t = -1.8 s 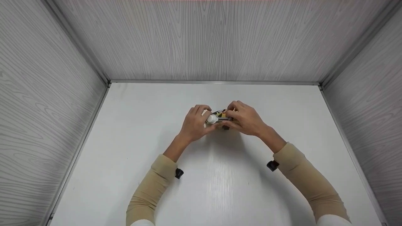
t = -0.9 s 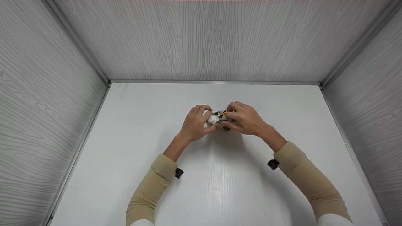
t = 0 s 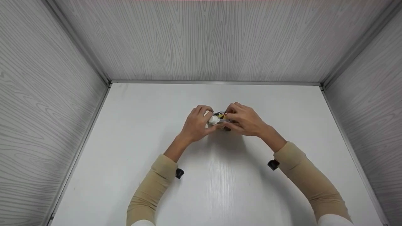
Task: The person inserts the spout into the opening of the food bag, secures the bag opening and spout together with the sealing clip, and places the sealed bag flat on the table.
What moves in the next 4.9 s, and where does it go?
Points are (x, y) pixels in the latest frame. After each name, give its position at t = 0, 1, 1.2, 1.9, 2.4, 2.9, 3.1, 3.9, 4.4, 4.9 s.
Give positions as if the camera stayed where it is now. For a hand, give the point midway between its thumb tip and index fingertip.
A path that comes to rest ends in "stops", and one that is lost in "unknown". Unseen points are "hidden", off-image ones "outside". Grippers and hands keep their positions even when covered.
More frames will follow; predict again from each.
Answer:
right hand: (223, 120) (225, 121) (226, 121) (230, 120) (236, 121) (242, 122) (244, 122) (250, 120) stops

